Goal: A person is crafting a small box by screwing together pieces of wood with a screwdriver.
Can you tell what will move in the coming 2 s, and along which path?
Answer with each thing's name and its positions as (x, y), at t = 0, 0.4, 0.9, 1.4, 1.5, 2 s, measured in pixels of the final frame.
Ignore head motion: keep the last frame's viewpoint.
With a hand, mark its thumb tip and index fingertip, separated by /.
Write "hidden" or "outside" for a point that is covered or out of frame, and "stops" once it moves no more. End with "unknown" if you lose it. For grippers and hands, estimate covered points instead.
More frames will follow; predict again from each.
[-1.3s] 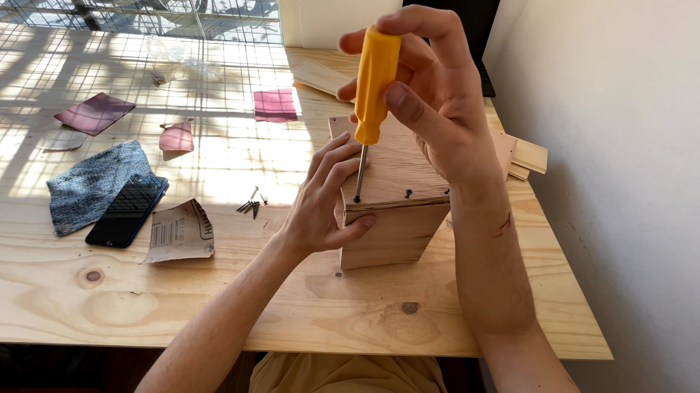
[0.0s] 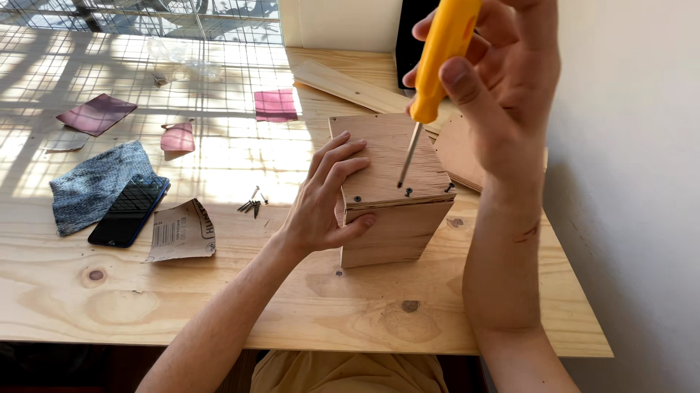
yellow-handled screwdriver: (434, 79) (444, 86) (446, 87) (467, 101) (471, 101) (437, 99)
right hand: (434, 61)/outside (453, 67)/outside (463, 66)/outside (523, 47)/(506, 24) (527, 31)/(508, 36) (463, 38)/(456, 41)

